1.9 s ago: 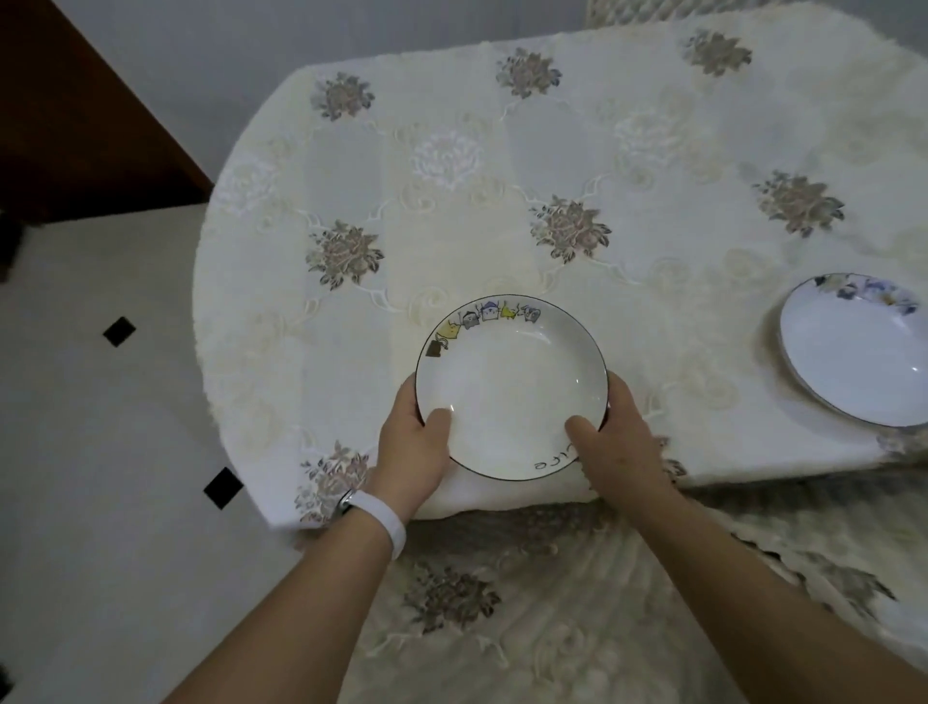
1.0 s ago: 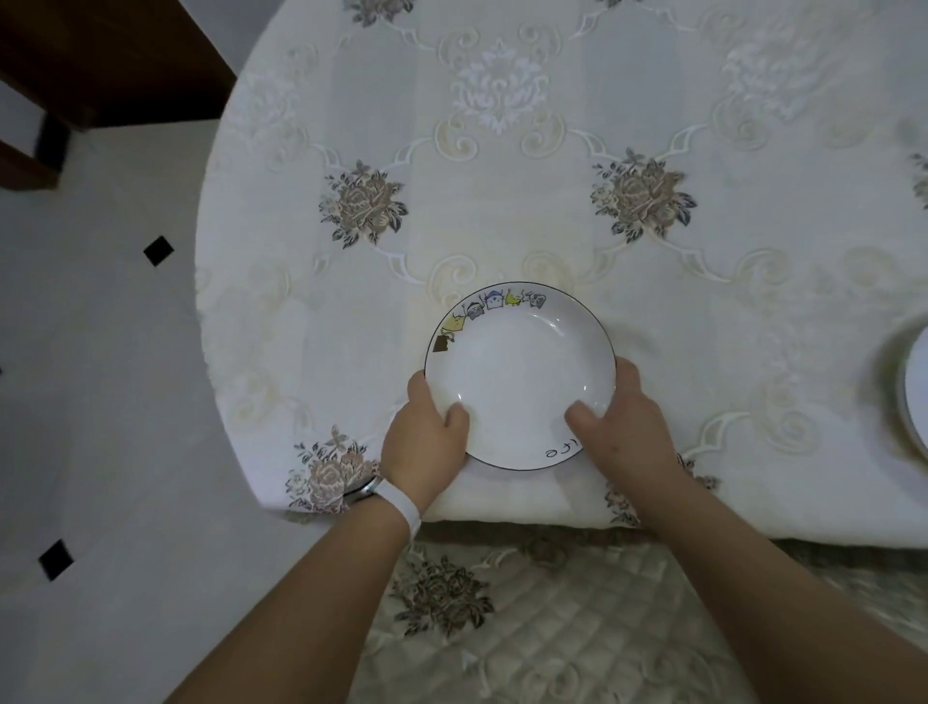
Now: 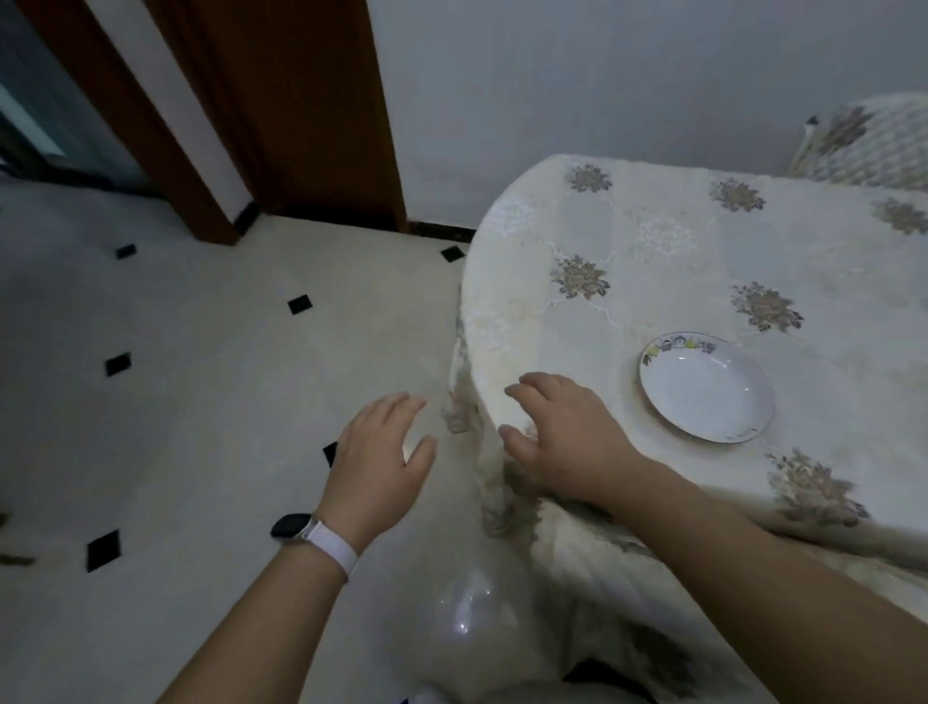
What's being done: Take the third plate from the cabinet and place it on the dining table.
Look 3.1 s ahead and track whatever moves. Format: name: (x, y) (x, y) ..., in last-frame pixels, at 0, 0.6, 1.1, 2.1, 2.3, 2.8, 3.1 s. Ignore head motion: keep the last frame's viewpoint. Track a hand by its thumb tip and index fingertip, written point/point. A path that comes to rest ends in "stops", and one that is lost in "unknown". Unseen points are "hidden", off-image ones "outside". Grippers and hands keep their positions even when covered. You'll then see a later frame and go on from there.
left hand: (430, 436)/(421, 407) outside outside outside outside outside outside
right hand: (503, 429)/(511, 397) (12, 562)/(39, 496) outside outside outside outside outside

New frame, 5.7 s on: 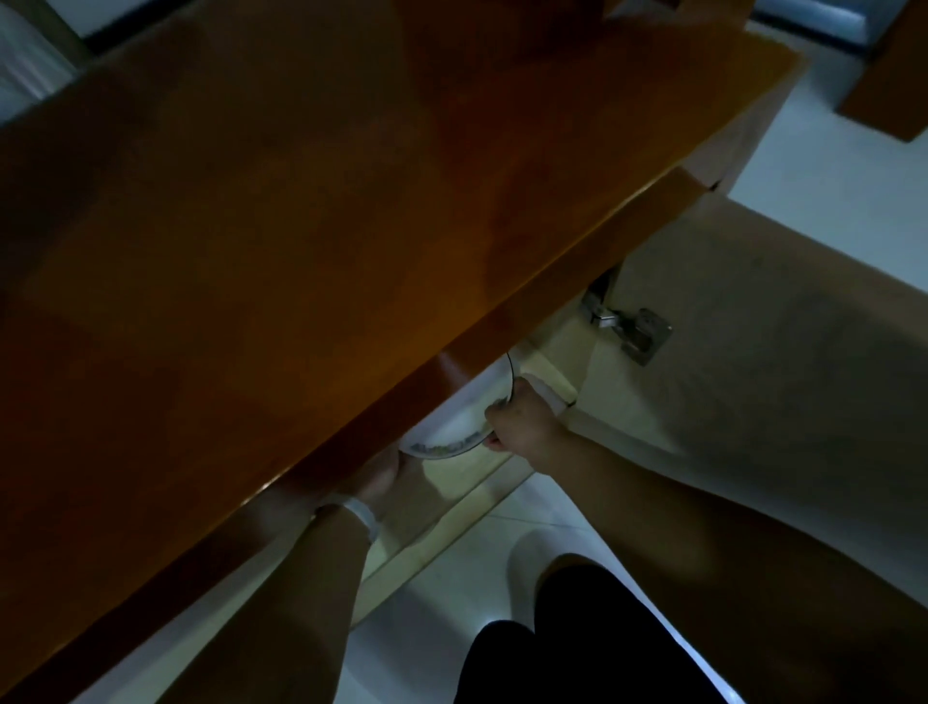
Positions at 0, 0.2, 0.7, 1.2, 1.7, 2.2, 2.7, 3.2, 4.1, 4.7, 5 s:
white plate with cartoon cats: (455, 409) (460, 431) (485, 680) hidden hidden hidden hidden hidden hidden hidden hidden
left hand: (408, 444)/(415, 434) (409, 479)/(416, 465) outside/(389, 674) outside unknown
right hand: (492, 414)/(493, 399) (502, 445)/(505, 419) outside/(577, 647) unknown

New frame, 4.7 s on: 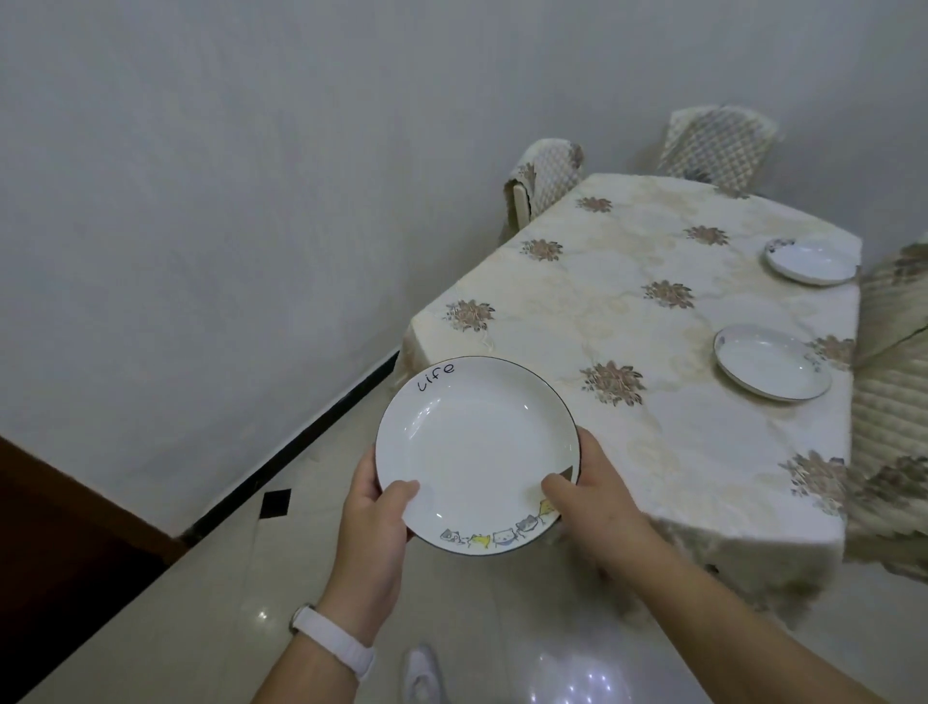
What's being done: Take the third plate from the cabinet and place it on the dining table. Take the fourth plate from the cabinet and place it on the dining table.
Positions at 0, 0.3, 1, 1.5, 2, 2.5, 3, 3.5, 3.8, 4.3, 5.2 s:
white plate with cartoon cats: (477, 454) (413, 334) (458, 249) (504, 239) (518, 240) (533, 264) (534, 272) (530, 266) (530, 266) (530, 266) hidden
left hand: (415, 488)/(411, 434) (358, 358)/(359, 315) (415, 256)/(426, 224) (464, 238)/(480, 216) (486, 232)/(507, 218) (505, 254)/(524, 242) (507, 260)/(521, 252) (505, 229)/(514, 225) (502, 214)/(517, 219) (490, 245)/(513, 251) (479, 549)/(531, 581)
right hand: (548, 483)/(543, 431) (466, 352)/(472, 321) (492, 274)/(504, 253) (525, 260)/(546, 247) (524, 260)/(549, 257) (535, 285)/(559, 287) (538, 289)/(560, 292) (544, 267)/(562, 278) (513, 241)/(539, 247) (489, 260)/(514, 284) (422, 623)/(449, 692)

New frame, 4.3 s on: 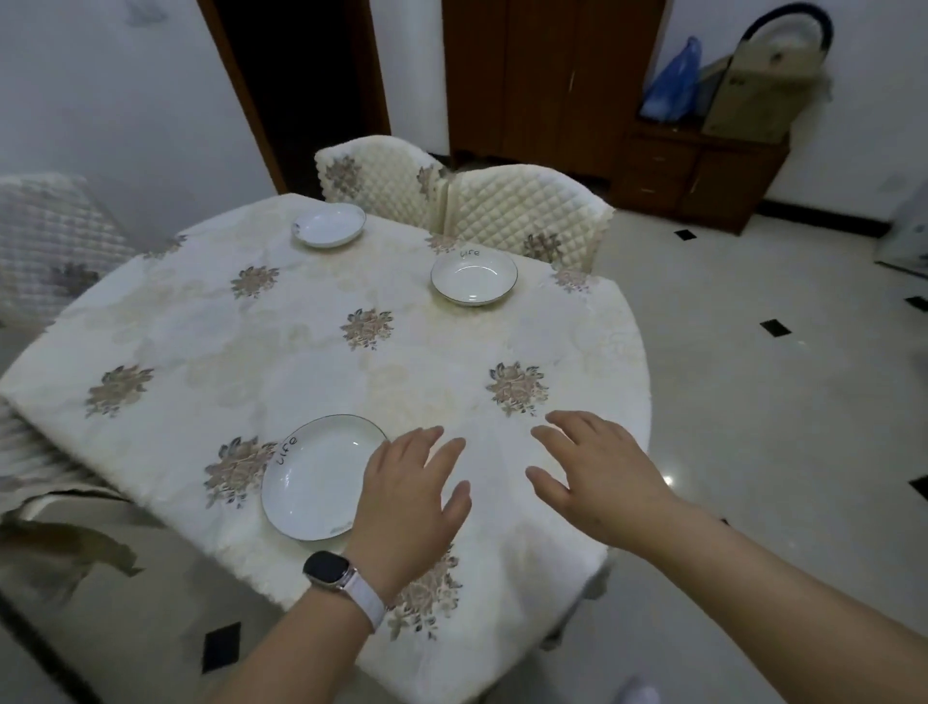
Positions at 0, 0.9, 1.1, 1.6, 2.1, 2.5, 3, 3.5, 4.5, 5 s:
left hand: (457, 487)/(454, 451) outside outside outside outside outside outside outside outside outside
right hand: (534, 472)/(542, 443) outside outside outside outside outside outside outside outside outside

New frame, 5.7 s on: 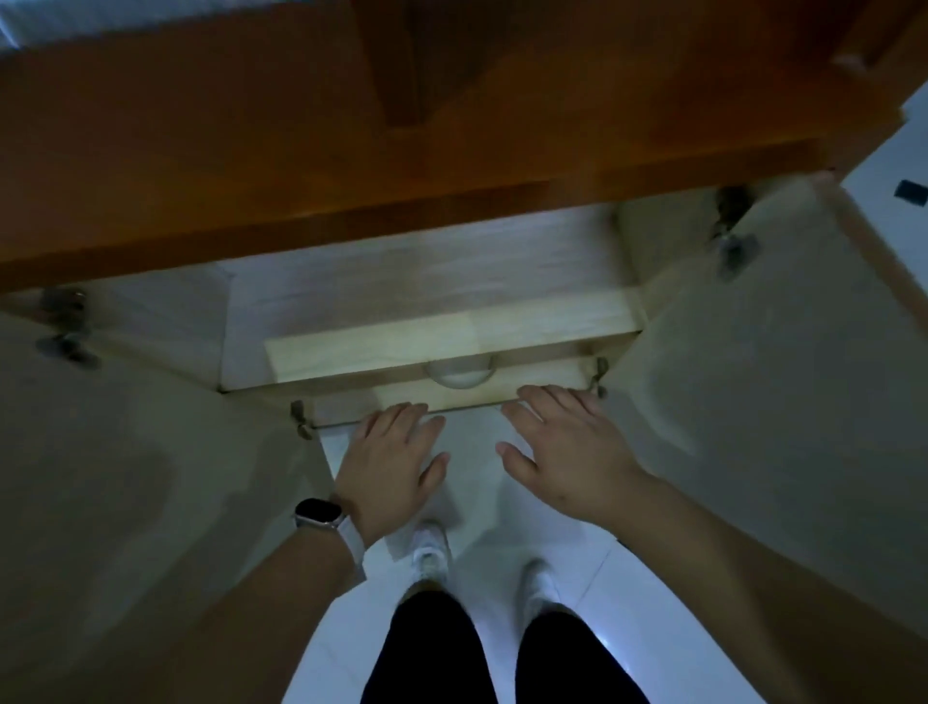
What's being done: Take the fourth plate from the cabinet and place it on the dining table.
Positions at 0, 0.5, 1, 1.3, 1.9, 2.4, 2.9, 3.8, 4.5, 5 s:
white plate with cartoon cats: (461, 369) (461, 369) (461, 369) (460, 357) (463, 356) (477, 380) (505, 423) (727, 439) hidden hidden
left hand: (439, 457)/(432, 430) (438, 424)/(433, 409) (436, 399)/(428, 391) (435, 374)/(432, 371) (437, 373)/(432, 364) (457, 399)/(451, 377) (473, 443)/(470, 416) (594, 460)/(622, 383) unknown
right hand: (507, 445)/(517, 417) (488, 418)/(495, 405) (487, 393)/(497, 385) (478, 374)/(492, 366) (480, 368)/(491, 362) (503, 394)/(508, 382) (542, 444)/(545, 422) (869, 570)/(852, 481) unknown

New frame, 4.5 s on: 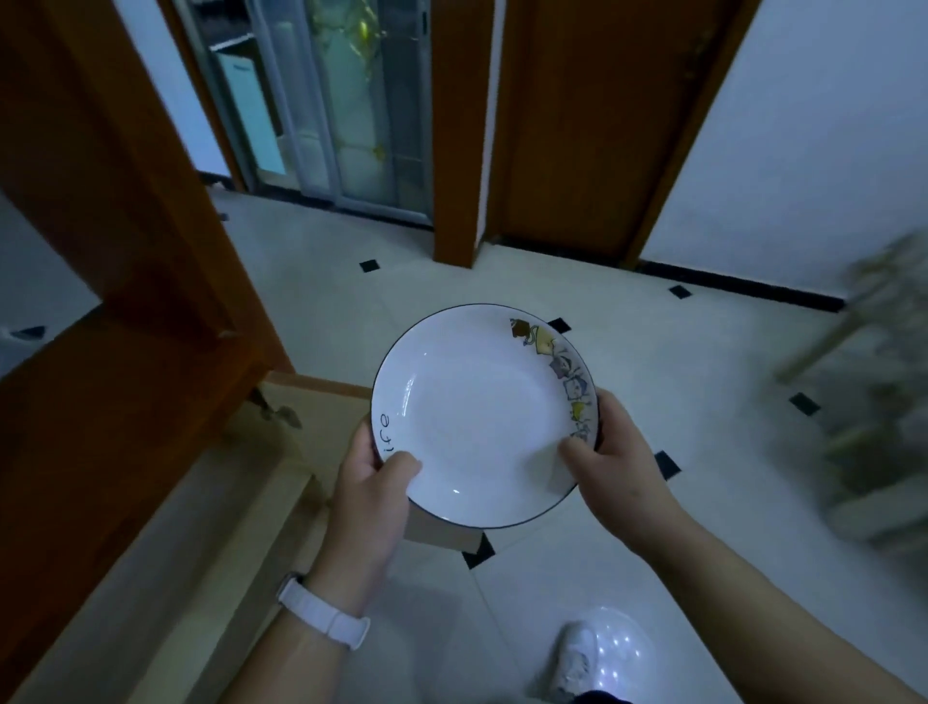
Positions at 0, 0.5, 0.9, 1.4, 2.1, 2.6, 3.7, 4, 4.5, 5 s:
white plate with cartoon cats: (484, 415) (857, 342) outside outside outside outside outside outside outside outside
left hand: (416, 463)/(423, 416) (703, 380)/(735, 339) (917, 360)/outside outside (914, 191)/outside outside outside outside outside outside
right hand: (569, 444)/(558, 401) (863, 404)/(869, 365) outside outside outside outside outside outside outside outside

